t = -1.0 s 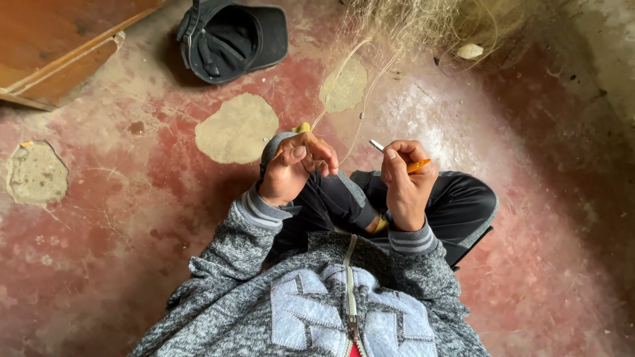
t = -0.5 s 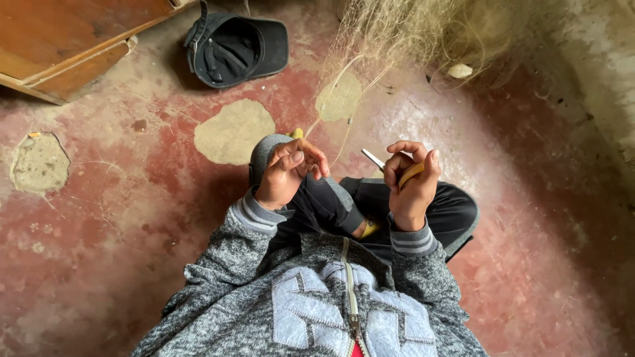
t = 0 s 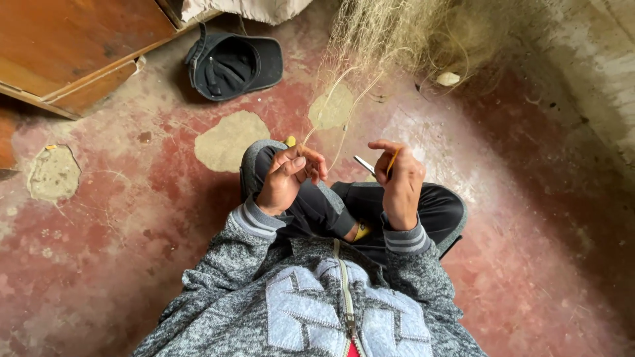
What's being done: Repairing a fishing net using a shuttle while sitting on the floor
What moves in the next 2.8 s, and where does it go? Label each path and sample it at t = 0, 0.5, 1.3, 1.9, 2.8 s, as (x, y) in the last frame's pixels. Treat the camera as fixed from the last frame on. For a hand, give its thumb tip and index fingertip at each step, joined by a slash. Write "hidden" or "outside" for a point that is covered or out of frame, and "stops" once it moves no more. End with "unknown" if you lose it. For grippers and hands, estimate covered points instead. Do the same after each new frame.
yellow netting shuttle: (393, 162) (352, 160) (354, 154) (409, 157) outside
pale fishing net: (382, 35) (379, 37) (383, 42) (379, 49) (345, 62)
left hand: (302, 160)/(321, 160) (307, 170)/(325, 162) (313, 189)/(331, 177) (306, 187)/(323, 177) (264, 185)/(292, 176)
right hand: (404, 147)/(371, 145) (353, 170)/(370, 125) (355, 159)/(375, 121) (424, 156)/(422, 150) outside

